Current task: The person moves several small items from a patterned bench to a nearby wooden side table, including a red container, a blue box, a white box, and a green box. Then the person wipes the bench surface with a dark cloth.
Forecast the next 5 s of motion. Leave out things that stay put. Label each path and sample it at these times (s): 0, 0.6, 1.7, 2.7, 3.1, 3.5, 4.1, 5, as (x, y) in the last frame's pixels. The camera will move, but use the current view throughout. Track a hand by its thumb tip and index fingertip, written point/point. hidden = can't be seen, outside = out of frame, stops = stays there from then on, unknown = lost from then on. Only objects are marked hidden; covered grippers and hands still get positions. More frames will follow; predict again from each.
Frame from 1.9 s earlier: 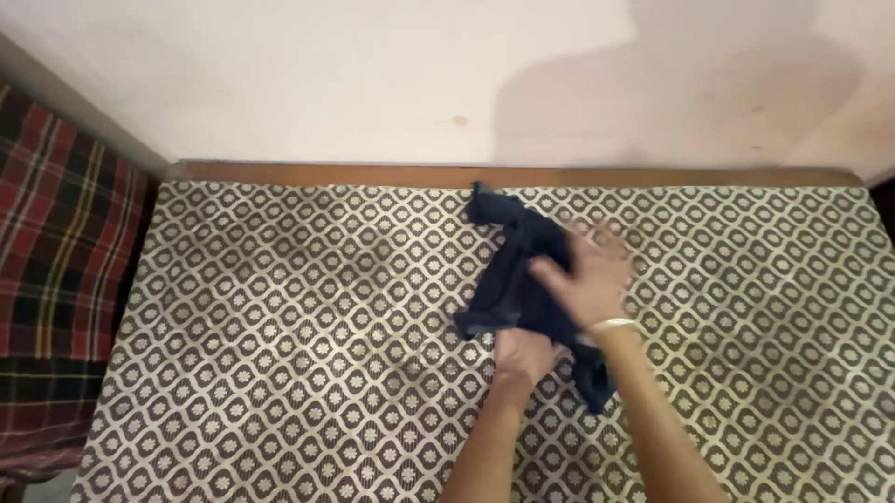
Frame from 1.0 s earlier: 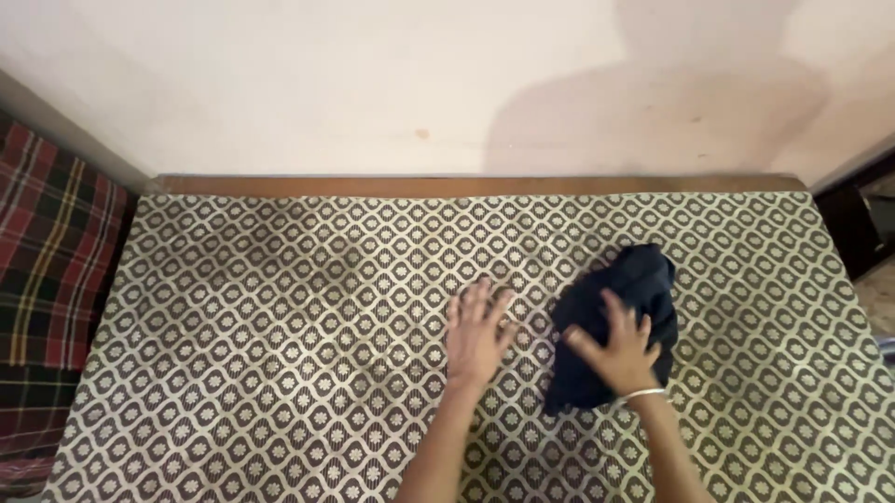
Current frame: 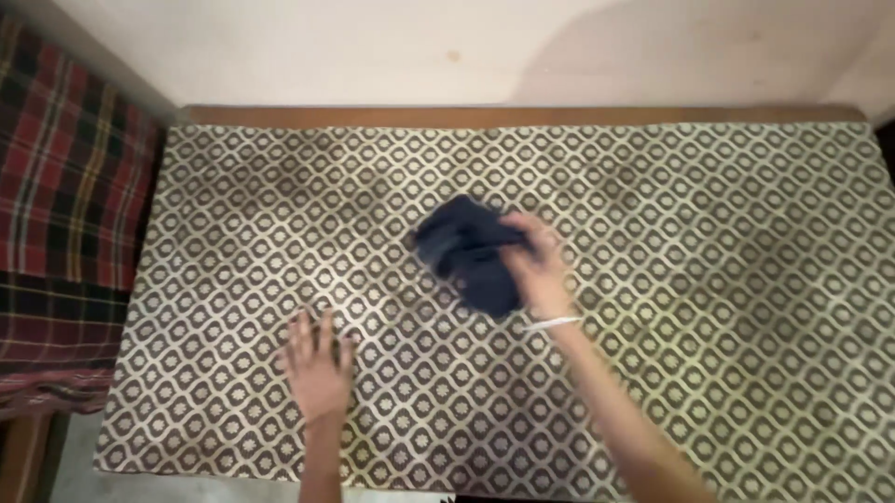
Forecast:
dark navy cloth: (473, 254) (593, 246) (597, 336) (613, 359) (319, 357) (558, 358) (218, 401) (230, 428)
left hand: (344, 340)/(321, 308) (308, 351)/(282, 325) (297, 361)/(276, 331) (297, 353)/(274, 323) (299, 351)/(280, 323) (206, 366)/(177, 342) (173, 371)/(144, 351) (172, 376)/(143, 356)
right hand: (515, 256)/(515, 226) (553, 276)/(573, 252) (583, 340)/(617, 337) (572, 397)/(614, 390) (334, 406)/(355, 367) (547, 390)/(616, 365) (245, 425)/(254, 384) (275, 437)/(247, 397)

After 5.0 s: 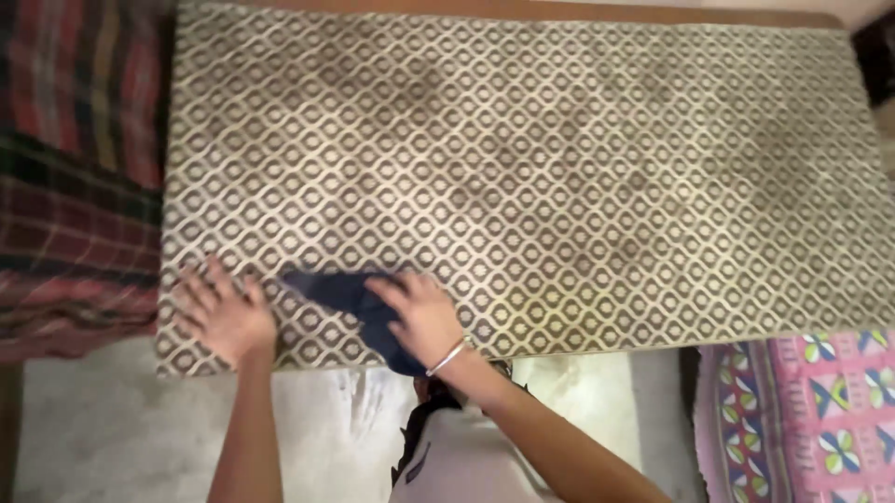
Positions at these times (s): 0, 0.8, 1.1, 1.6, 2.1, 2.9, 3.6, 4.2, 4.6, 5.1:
dark navy cloth: (366, 307) (396, 206) (358, 225) (326, 224) (263, 230) (114, 300) (397, 140) (472, 110) (251, 71) (402, 73)
left hand: (249, 275)/(207, 256) (245, 277)/(203, 257) (245, 279)/(200, 259) (168, 332)/(94, 336) (246, 346)/(213, 316) (169, 346)/(115, 326) (309, 267)/(301, 227) (294, 273)/(287, 233) (298, 265)/(286, 224) (304, 269)/(291, 222)
right hand: (410, 315)/(384, 274) (376, 274)/(356, 234) (404, 224)/(403, 180) (324, 290)/(322, 242) (306, 238)/(314, 183) (165, 274)/(189, 235) (365, 167)/(385, 155) (447, 113)/(480, 101) (239, 118)/(257, 103) (399, 57)/(427, 23)

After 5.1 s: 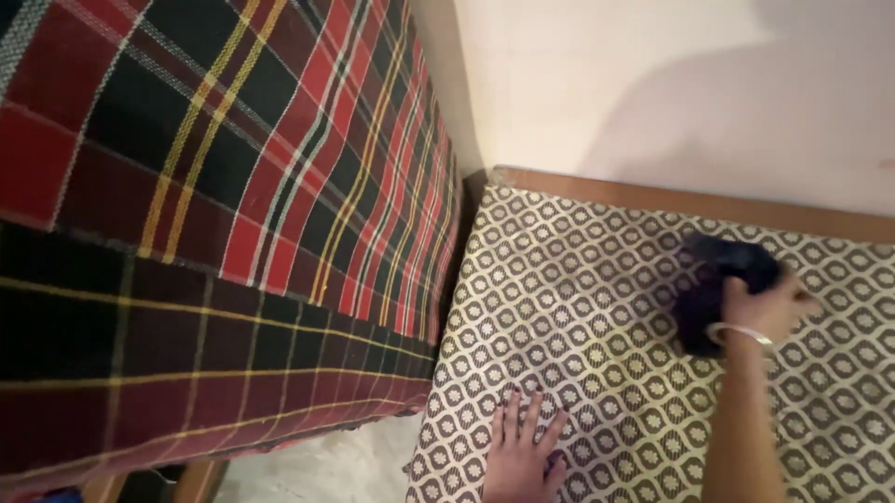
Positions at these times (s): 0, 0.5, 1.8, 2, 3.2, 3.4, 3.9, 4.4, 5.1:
dark navy cloth: (716, 291) (487, 212) (618, 342) (532, 365) outside outside outside outside outside
left hand: (560, 461)/(562, 409) (562, 456)/(561, 401) (409, 442)/(400, 427) (417, 446)/(408, 430) outside/(710, 491) outside/(714, 492) outside/(737, 500) (531, 457)/(508, 418) (513, 455)/(493, 418)
right hand: (719, 277)/(767, 255) (489, 197)/(507, 178) (619, 372)/(667, 336) (525, 421)/(526, 386) outside outside outside outside outside

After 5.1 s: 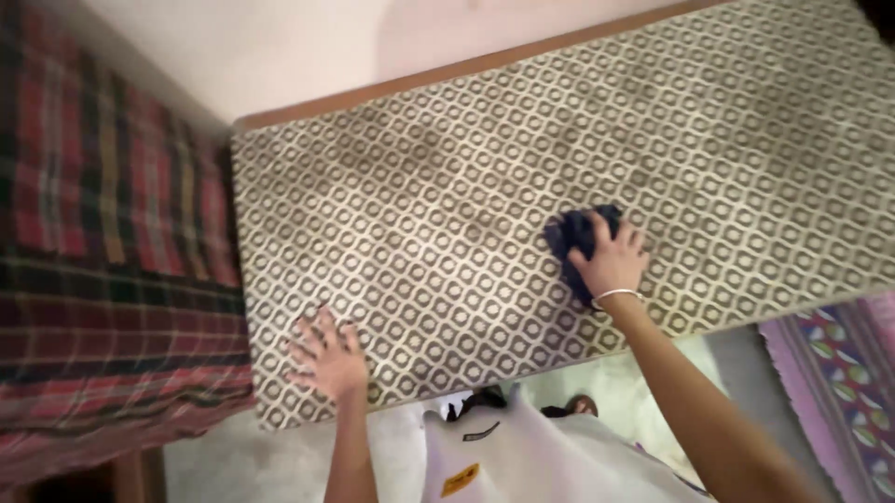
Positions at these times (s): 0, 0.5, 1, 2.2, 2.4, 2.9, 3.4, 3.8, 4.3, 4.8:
dark navy cloth: (580, 245) (581, 239) (584, 241) (736, 104) (817, 27) outside (626, 132) (698, 47) (333, 475) (670, 159)
left hand: (350, 327)/(320, 309) (349, 325)/(319, 307) (478, 269)/(472, 233) (647, 185)/(631, 157) (643, 181)/(629, 153) (648, 200)/(631, 166) (600, 279)/(571, 239) (550, 309)/(525, 266) (473, 350)/(423, 298) (475, 347)/(427, 288)
right hand: (573, 255)/(595, 212) (575, 253)/(595, 211) (578, 245)/(605, 211) (771, 131)/(755, 98) (844, 65)/(848, 23) outside (608, 239)/(591, 238) (565, 169)/(550, 152) (365, 375)/(367, 374) (652, 260)/(653, 223)

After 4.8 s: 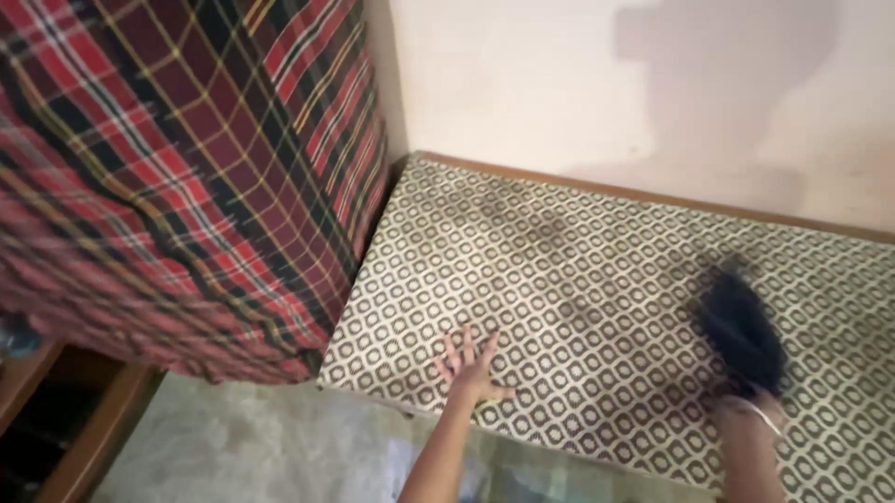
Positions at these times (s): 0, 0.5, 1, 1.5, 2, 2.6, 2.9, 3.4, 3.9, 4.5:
dark navy cloth: (738, 328) (503, 392) outside (607, 395) outside outside outside outside outside (864, 381)
left hand: (514, 401)/(496, 333) (577, 428)/(559, 366) (589, 438)/(574, 374) (582, 439)/(568, 372) (627, 401)/(598, 359) (738, 377)/(730, 335) (722, 370)/(714, 328) (714, 362)/(705, 322) (721, 358)/(710, 318) (685, 348)/(678, 314)
right hand: (698, 411)/(708, 379) (601, 432)/(582, 413) (774, 397)/(780, 401) (673, 415)/(654, 391) outside outside (891, 457)/outside (877, 445)/outside (872, 446)/outside outside/(878, 357)

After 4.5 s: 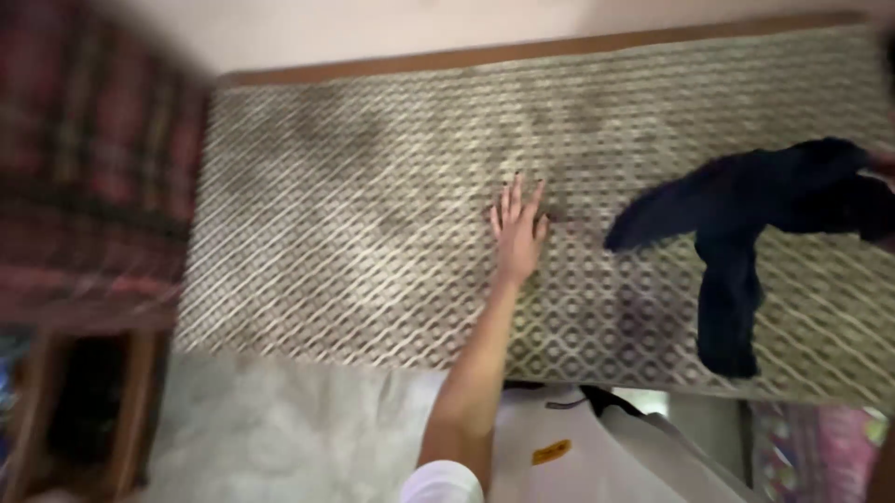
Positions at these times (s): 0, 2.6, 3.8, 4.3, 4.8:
dark navy cloth: (748, 217) (624, 146) (486, 181) (771, 257) (811, 134)
left hand: (549, 225)/(539, 186) (310, 219)/(289, 196) (463, 195)/(462, 161) (475, 193)/(470, 160) (478, 177)/(471, 143)
right hand: (791, 172)/(777, 178) (617, 168)/(635, 152) (475, 191)/(516, 145) (846, 305)/(853, 284) outside

